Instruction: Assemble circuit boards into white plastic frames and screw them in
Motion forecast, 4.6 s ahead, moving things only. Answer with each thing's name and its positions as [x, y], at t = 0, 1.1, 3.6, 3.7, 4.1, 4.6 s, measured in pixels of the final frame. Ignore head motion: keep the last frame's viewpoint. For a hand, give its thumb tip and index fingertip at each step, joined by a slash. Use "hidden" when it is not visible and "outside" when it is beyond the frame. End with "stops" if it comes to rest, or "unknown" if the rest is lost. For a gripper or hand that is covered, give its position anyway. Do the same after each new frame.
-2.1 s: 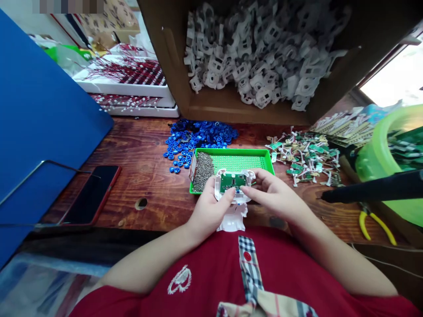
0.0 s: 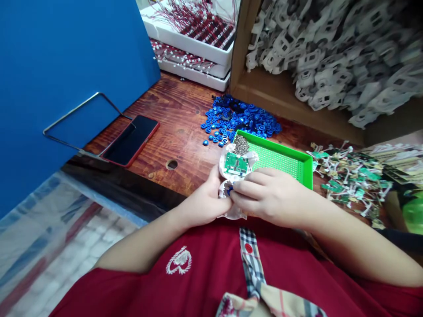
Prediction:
white plastic frame with green circuit board: [235, 176] [248, 174] hidden [282, 164] stops
shiny blue plastic cap: [229, 188] [237, 185] hidden [271, 175] stops
small green circuit board with wire: hidden hidden hidden hidden [316, 161] [340, 162]
left hand: [237, 203]/[236, 162] [253, 191]/[251, 166] unknown
right hand: [238, 205]/[237, 200] [251, 208]/[246, 189] [355, 195]/[342, 187] [333, 170]/[327, 164] [309, 165]/[313, 164] [339, 166]/[348, 149]

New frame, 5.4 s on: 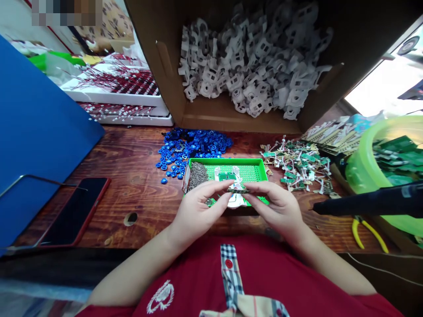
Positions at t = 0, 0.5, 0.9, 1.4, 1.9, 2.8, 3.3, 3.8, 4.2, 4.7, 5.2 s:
small green circuit board with wire: [238, 188] [235, 190] [236, 190] [249, 179] [255, 171] [256, 188] [259, 190] [242, 201] [238, 199] [234, 196] [232, 191]
small black plastic bracket: hidden hidden hidden hidden [187, 150] [242, 199] [243, 205] [241, 208] [236, 204] [233, 201] [232, 198]
left hand: [230, 196]/[234, 182] [226, 194]/[234, 190] [228, 193]/[233, 184] [177, 151]/[173, 149] [188, 153]/[183, 150] [236, 207]/[237, 200] [237, 212]/[238, 206] [238, 212]/[236, 212] [236, 207]/[231, 209] [234, 202]/[234, 201] [231, 196]/[227, 197]
right hand: [248, 199]/[245, 187] [244, 196]/[241, 192] [248, 198]/[245, 191] [254, 188]/[257, 180] [259, 181]/[263, 171] [260, 201]/[267, 190] [261, 203]/[268, 191] [251, 210]/[248, 202] [250, 209]/[246, 202] [246, 207]/[240, 197] [236, 213]/[237, 189]

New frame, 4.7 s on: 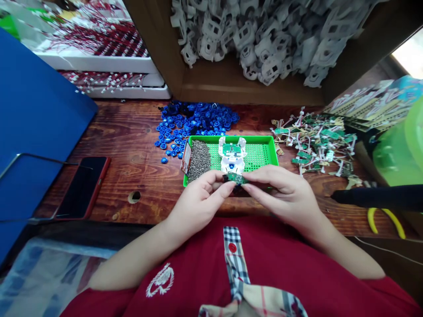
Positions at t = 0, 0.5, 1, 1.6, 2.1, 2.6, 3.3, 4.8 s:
white plastic frame with green circuit board: [232, 158] [232, 158] [232, 158] [232, 158] [232, 158] [229, 162] [229, 164] [228, 169]
shiny blue plastic cap: [231, 166] [231, 166] [231, 166] [231, 166] [231, 166] [230, 168] [226, 173] hidden
small green circuit board with wire: [236, 178] [234, 173] [229, 172] [230, 176] [231, 172] [240, 145] [258, 144] [223, 183]
small black plastic bracket: [235, 184] [233, 181] [229, 181] [229, 183] [231, 180] [238, 142] [248, 149] [227, 191]
left hand: [236, 185]/[236, 183] [232, 179]/[228, 179] [227, 177]/[223, 177] [226, 179]/[221, 178] [231, 177]/[227, 177] [239, 184]/[222, 169] [239, 184]/[224, 159] [226, 187]/[226, 165]
right hand: [249, 191]/[243, 180] [237, 197]/[239, 171] [233, 196]/[236, 170] [237, 195]/[235, 176] [234, 194]/[235, 172] [243, 151]/[244, 145] [251, 167]/[263, 143] [243, 202]/[230, 184]

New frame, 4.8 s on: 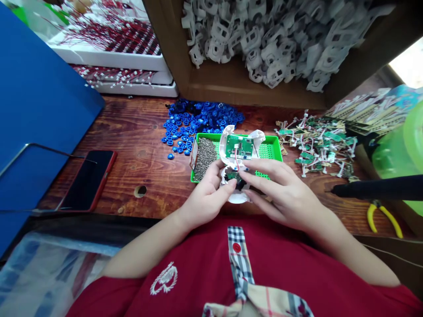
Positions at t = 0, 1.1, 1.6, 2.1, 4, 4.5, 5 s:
white plastic frame with green circuit board: [239, 164] [241, 166] [241, 165] [219, 158] [214, 163] stops
small green circuit board with wire: [234, 176] [238, 178] [238, 176] [220, 166] [215, 171] stops
small black plastic bracket: [237, 184] [239, 183] [239, 183] [223, 174] [221, 176] stops
black electric screwdriver: [382, 189] [382, 189] [382, 189] [390, 178] hidden [238, 154] [243, 147]
left hand: [237, 180]/[236, 160] [238, 182]/[238, 161] [238, 178]/[237, 158] [225, 169]/[221, 152] [223, 171]/[216, 152] stops
right hand: [252, 196]/[242, 177] [247, 181]/[249, 174] [252, 183]/[250, 176] [402, 170]/[413, 152] unknown

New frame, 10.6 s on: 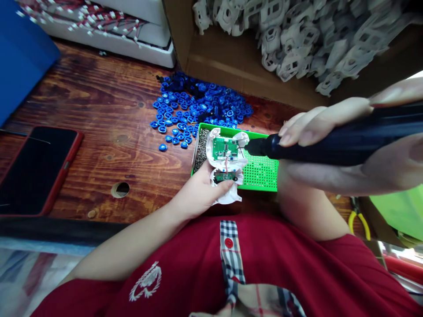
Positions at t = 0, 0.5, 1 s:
black electric screwdriver: hidden [344, 147] [353, 168]

